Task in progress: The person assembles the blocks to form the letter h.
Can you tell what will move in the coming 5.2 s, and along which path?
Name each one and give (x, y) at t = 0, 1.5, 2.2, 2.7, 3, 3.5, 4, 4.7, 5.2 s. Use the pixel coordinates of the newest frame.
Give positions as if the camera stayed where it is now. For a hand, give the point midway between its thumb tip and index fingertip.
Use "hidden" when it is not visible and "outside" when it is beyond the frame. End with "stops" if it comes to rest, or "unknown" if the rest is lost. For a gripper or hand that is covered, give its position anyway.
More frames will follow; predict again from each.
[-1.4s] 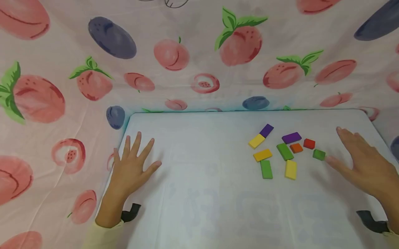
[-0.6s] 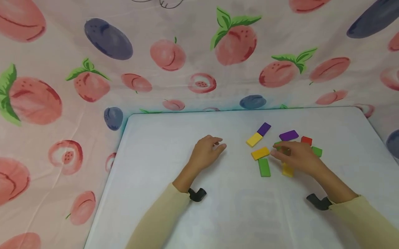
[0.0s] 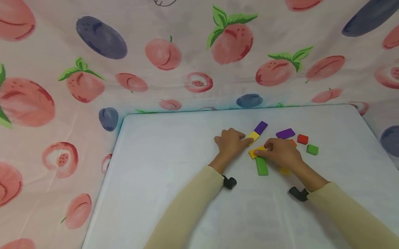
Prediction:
pale yellow block: (253, 136) (200, 162) stops
golden yellow block: (257, 152) (235, 139) (208, 142) (203, 144) (202, 146) stops
left hand: (249, 138) (202, 157) (201, 162) (199, 160) stops
right hand: (261, 152) (237, 135) (211, 139) (205, 140) (204, 141) (204, 142) (204, 143) stops

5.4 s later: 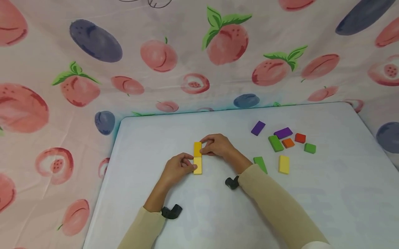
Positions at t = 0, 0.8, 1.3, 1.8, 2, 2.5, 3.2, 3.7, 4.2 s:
left hand: (196, 163) (196, 162) (196, 162) (196, 162) (194, 160) (196, 154) (198, 156) stops
right hand: (201, 147) (201, 147) (201, 147) (201, 147) (202, 146) (216, 140) (254, 153) (257, 161) (259, 164)

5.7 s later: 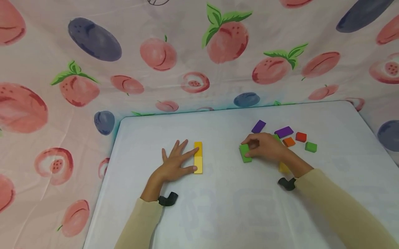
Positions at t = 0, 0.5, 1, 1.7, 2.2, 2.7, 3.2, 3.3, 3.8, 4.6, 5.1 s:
long green block: (246, 153) (236, 146) (224, 141) (210, 135) (204, 132) (200, 132) stops
right hand: (244, 150) (235, 142) (224, 137) (212, 132) (205, 128) (202, 127) (202, 127) (202, 128) (201, 129) stops

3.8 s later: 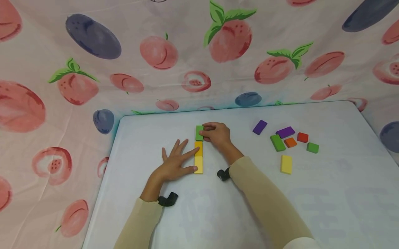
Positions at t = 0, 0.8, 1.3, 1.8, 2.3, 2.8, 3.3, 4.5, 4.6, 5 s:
right hand: (201, 129) (202, 130) (202, 131) (202, 132) (202, 132) (202, 133) (202, 132) (202, 132) (203, 131) (212, 126)

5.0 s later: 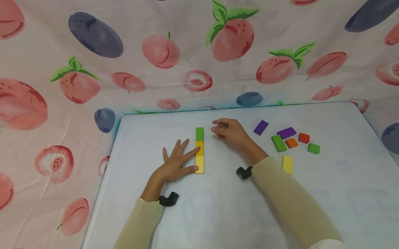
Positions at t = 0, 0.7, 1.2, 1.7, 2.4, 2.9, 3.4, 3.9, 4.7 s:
purple block: (261, 127) (261, 127) (261, 127) (261, 127) (261, 127) (260, 127) (258, 127) (250, 125) (227, 124)
right hand: (213, 126) (246, 110) (260, 117) (263, 123) (262, 126) (261, 125) (258, 124) (250, 122) (229, 121)

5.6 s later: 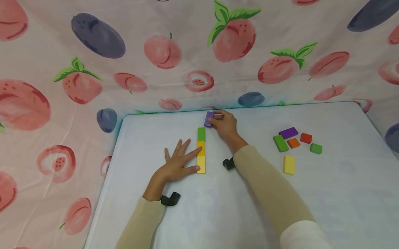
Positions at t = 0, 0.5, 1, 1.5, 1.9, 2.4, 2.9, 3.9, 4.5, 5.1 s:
right hand: (211, 116) (208, 116) (208, 117) (208, 119) (207, 120) (206, 120) (206, 120) (205, 120) (208, 119) (219, 120)

